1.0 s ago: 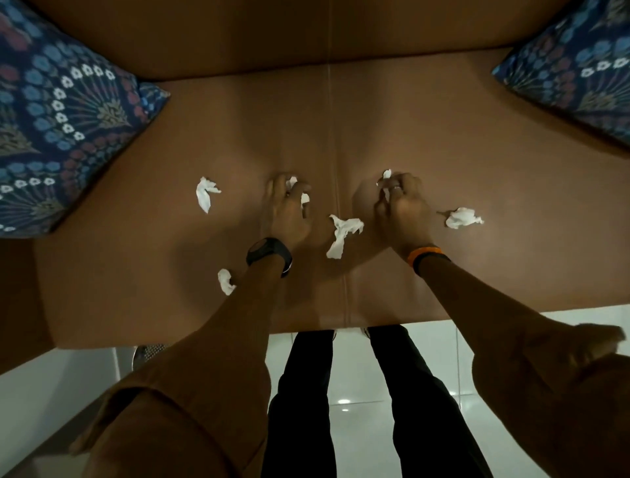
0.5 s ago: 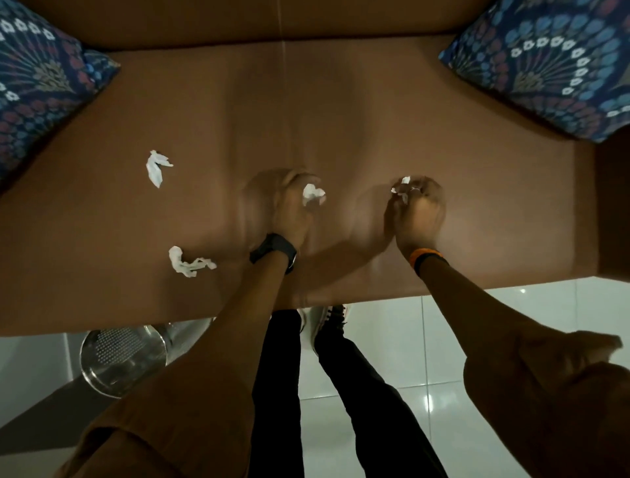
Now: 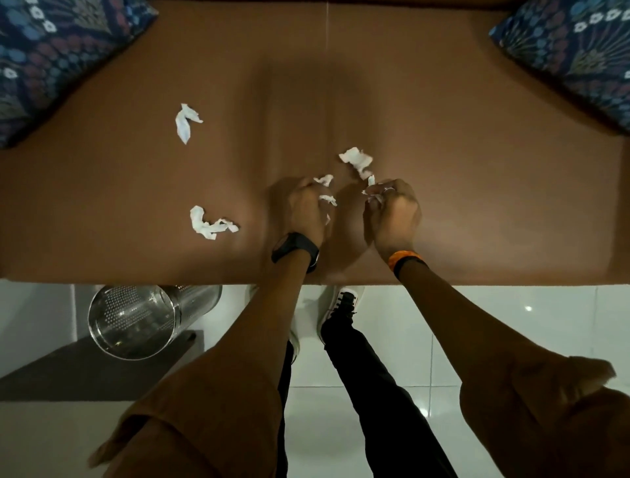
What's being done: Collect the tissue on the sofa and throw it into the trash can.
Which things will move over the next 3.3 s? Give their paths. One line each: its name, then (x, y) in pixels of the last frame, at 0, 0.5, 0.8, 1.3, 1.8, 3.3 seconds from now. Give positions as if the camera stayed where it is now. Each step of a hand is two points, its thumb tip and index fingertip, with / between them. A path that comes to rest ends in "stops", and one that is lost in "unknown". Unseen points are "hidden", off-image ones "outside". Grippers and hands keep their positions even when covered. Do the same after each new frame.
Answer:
folded white tissue: (185, 121) (185, 121) (185, 121) (185, 121) (185, 121) (117, 316)
long twisted white tissue: (209, 226) (209, 226) (209, 226) (209, 226) (191, 214) (137, 313)
white tissue wad: (326, 193) (176, 268) (111, 304) (126, 310) hidden hidden
white tissue wad: (374, 188) (201, 256) (124, 303) (133, 311) hidden hidden
left hand: (316, 197)/(323, 192) (174, 267)/(179, 259) (114, 314)/(118, 307) (136, 313)/(116, 304) (130, 208)/(127, 189) (111, 326)/(111, 320)
right hand: (381, 202)/(371, 195) (201, 260)/(192, 257) (130, 306)/(121, 302) (136, 312)/(126, 301) (185, 236)/(188, 226) (127, 316)/(121, 318)

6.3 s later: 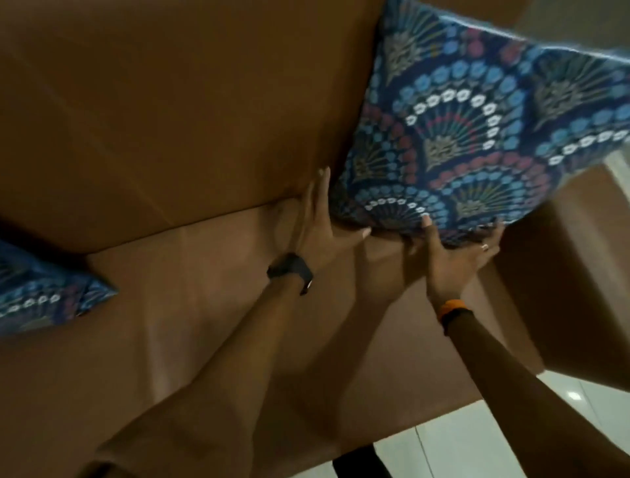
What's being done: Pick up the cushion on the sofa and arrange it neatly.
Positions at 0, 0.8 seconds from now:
blue patterned cushion: (468, 128) (350, 136)
left hand: (367, 231)/(325, 172) (324, 222)/(276, 189)
right hand: (429, 216)/(497, 217) (377, 206)/(403, 176)

